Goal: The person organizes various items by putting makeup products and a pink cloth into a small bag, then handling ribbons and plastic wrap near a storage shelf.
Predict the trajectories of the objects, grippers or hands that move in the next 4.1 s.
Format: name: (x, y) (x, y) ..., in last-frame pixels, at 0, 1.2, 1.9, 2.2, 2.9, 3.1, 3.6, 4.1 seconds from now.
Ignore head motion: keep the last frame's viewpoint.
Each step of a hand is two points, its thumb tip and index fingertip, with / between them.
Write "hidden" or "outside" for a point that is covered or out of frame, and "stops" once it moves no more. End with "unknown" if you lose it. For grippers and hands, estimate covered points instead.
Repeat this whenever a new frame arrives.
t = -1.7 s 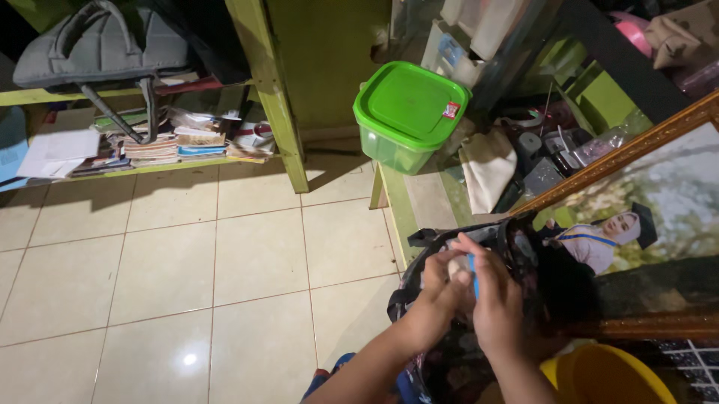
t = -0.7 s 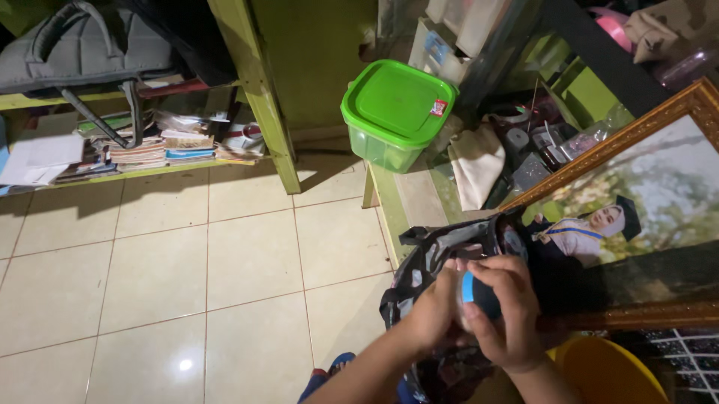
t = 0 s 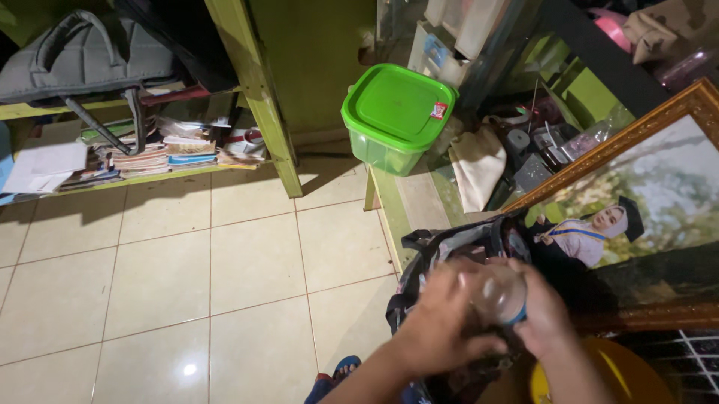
small clear jar with blue lid: (500, 295) hidden hidden hidden hidden hidden (438, 296) (438, 296)
black floral bag: (461, 292) (448, 303) (453, 308) (453, 314) (463, 302) (461, 300) (447, 302) (452, 304)
pink cosmetic tube: hidden (472, 266) (489, 265) (495, 265) (520, 226) (517, 229) (512, 218) (493, 236)
left hand: (497, 349)/(489, 274) (402, 267)/(392, 265) (435, 282)/(427, 259) (441, 286)/(431, 263) (437, 275)/(426, 262) (425, 266)/(416, 258) (399, 266)/(400, 259) (402, 267)/(402, 263)
right hand: (512, 265)/(489, 263) (530, 281)/(533, 245) (488, 257)/(489, 262) (506, 254)/(510, 246) (562, 234)/(568, 225) (560, 239)/(564, 222) (559, 232)/(563, 223) (528, 240)/(531, 229)

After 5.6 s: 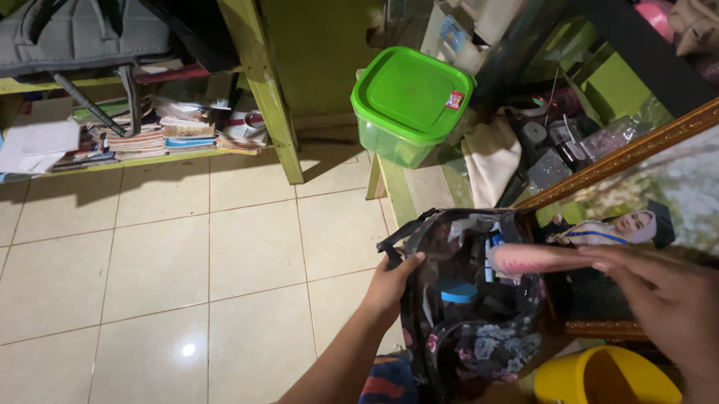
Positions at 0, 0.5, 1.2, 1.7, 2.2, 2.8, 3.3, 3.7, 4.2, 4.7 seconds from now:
black floral bag: (474, 309) (470, 311) (480, 275) (487, 298) (505, 290) (482, 294) (484, 295) (487, 292) (482, 278) (476, 272)
pink cosmetic tube: (537, 259) (502, 231) (486, 256) (497, 272) stops
left hand: (420, 255)/(419, 250) (418, 260)/(417, 256) (441, 261)/(432, 254) (437, 253)/(431, 243) (469, 264)/(454, 246) (450, 259)/(457, 253) (427, 260)/(441, 249) (424, 254)/(443, 241) (415, 247)/(435, 236) (400, 248)/(418, 236)
right hand: (603, 262)/(592, 243) (536, 266)/(518, 245) (450, 318)/(452, 290) (535, 285)/(555, 265) (567, 253)/(564, 247) (517, 302)/(512, 270) (574, 279)/(555, 274) (588, 324)/(602, 333) (437, 370)/(428, 350) (428, 351)/(435, 348)

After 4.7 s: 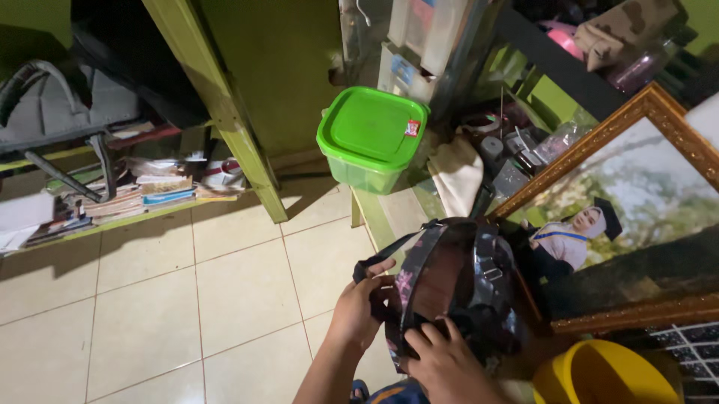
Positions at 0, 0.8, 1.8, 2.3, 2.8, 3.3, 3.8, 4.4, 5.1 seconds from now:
black floral bag: (452, 292) (458, 261) (452, 273) (460, 300) (484, 309) (462, 293) hidden hidden hidden
small red and white packet: (412, 128) (412, 128) (412, 128) (412, 128) (412, 128) (412, 128) (427, 141) (442, 155) hidden
left hand: (376, 278)/(392, 263) (418, 300)/(417, 280) (451, 318)/(438, 309) (401, 394)/(399, 375) (458, 382)/(454, 359) (433, 334)/(433, 309) (322, 216)/(323, 195) (331, 148)/(321, 126) (340, 139)/(320, 138)
right hand: (417, 379)/(424, 374) (433, 326)/(434, 321) (458, 303)/(462, 293) (512, 212)/(519, 203) (500, 295)/(505, 227) (457, 272)/(461, 236) (411, 141)/(411, 112) (442, 157)/(449, 152) (399, 113)/(429, 121)

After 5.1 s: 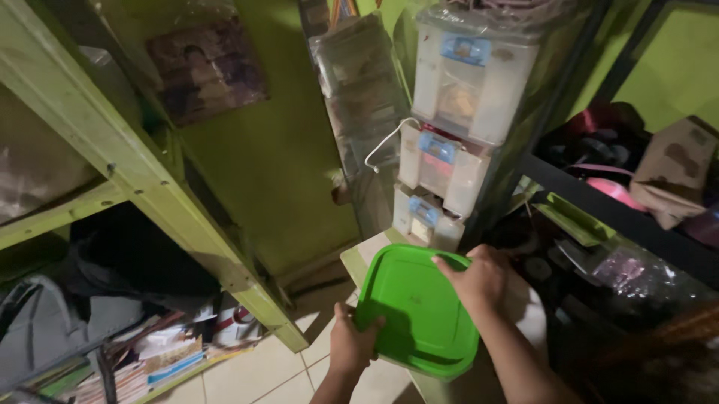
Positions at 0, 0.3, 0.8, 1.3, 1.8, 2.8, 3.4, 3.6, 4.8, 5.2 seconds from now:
translucent green plastic container: (413, 337) (423, 323) (423, 302) (420, 318) (423, 317) (418, 306) stops
green plastic lid: (418, 307) (428, 286) (565, 278) (510, 319) stops
white hollow ribbon roll: hidden hidden (428, 341) (428, 341) (421, 326) (430, 323) (411, 326) (392, 324) (392, 326) (369, 296)
small gray ribbon spool: (548, 273) (548, 273) (548, 273) (548, 273) (548, 273) (548, 273) (548, 273) (531, 280) (423, 324) (400, 293)
left hand: (381, 314)/(357, 313) (367, 292)/(356, 294) (370, 326)/(361, 327) (360, 349)/(354, 344) (367, 346)/(360, 345) (374, 339)/(340, 324) (422, 350)/(400, 314) (399, 343)/(379, 308) (389, 339)/(388, 302) (379, 346)/(357, 300)
right hand: (436, 261)/(469, 263) (463, 241)/(495, 241) (592, 268)/(614, 273) (500, 288)/(501, 275) (427, 349)/(438, 332) (437, 352)/(441, 334) (447, 322)/(448, 299) (525, 259)/(532, 248) (432, 312)/(434, 296) (454, 299)/(453, 284)

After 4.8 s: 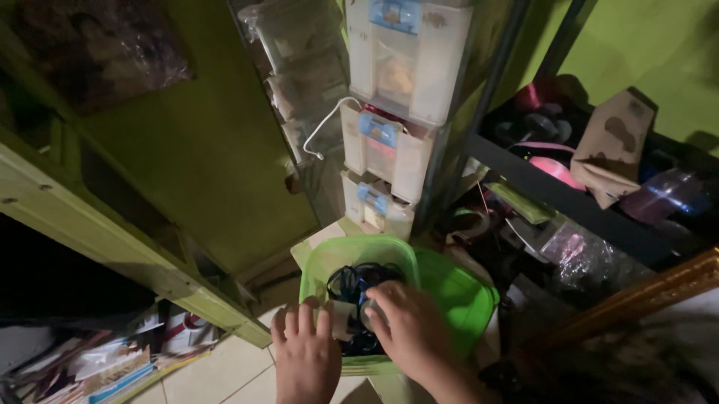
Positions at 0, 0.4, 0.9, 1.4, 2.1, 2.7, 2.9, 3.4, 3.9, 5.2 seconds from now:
translucent green plastic container: (359, 297) (361, 299) (336, 285) (331, 254) (332, 251) (332, 257) (332, 258) (338, 254) (334, 249) (315, 248)
green plastic lid: (455, 303) (455, 303) (431, 308) (432, 301) stops
white hollow ribbon roll: (339, 320) (317, 286) stops
small gray ribbon spool: (370, 315) (345, 282) stops
red ribbon spool: hidden hidden hidden hidden hidden hidden hidden hidden (517, 215) (438, 216)
left hand: (330, 338)/(326, 299) (324, 344)/(298, 299) (302, 341)/(293, 326) (303, 304)/(293, 301) (312, 311)/(271, 298) (291, 316)/(271, 280) (293, 317)/(272, 283) (298, 316)/(279, 278) (294, 308)/(277, 272) (308, 286)/(319, 285)
right hand: (368, 308)/(370, 290) (393, 289)/(391, 275) (442, 285)/(461, 252) (465, 242)/(469, 225) (490, 213)/(499, 209) (498, 206)/(509, 201) (499, 212)/(504, 200) (489, 203)/(504, 196) (520, 206)/(526, 211) (438, 224)/(439, 216)

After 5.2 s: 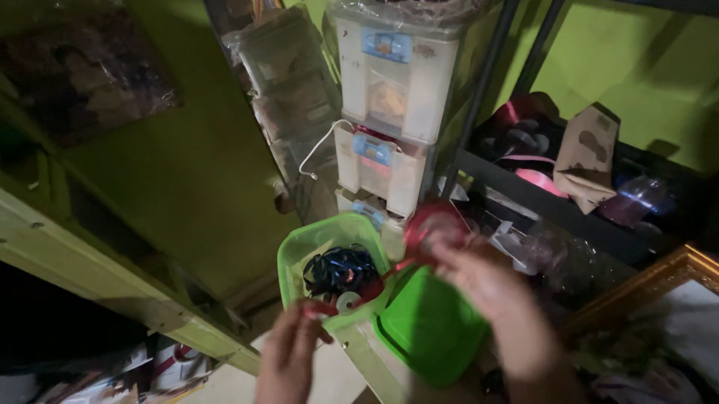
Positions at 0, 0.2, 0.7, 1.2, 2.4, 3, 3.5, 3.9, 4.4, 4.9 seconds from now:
translucent green plastic container: (335, 269) (335, 269) (335, 269) (335, 269) (335, 269) (335, 269) (335, 269) (335, 269) (326, 276) (316, 296)
red ribbon spool: (436, 233) (373, 324) (250, 275) (313, 208) (159, 147) (344, 298) stops
left hand: (317, 312)/(327, 310) (289, 312)/(310, 305) (334, 301)/(300, 251) (279, 257)/(292, 262) (210, 239)/(224, 245) (311, 306)/(304, 288) (300, 340)/(297, 339) (351, 276)/(350, 264) (294, 309)/(259, 287) (274, 338)/(261, 322)
right hand: (439, 242)/(438, 234) (383, 324)/(364, 300) (304, 264)/(304, 255) (350, 219)/(343, 201) (233, 155)/(220, 139) (352, 303)/(353, 290) (392, 281)/(398, 260) (367, 282)/(366, 265) (444, 313)/(447, 281) (461, 300)/(467, 281)

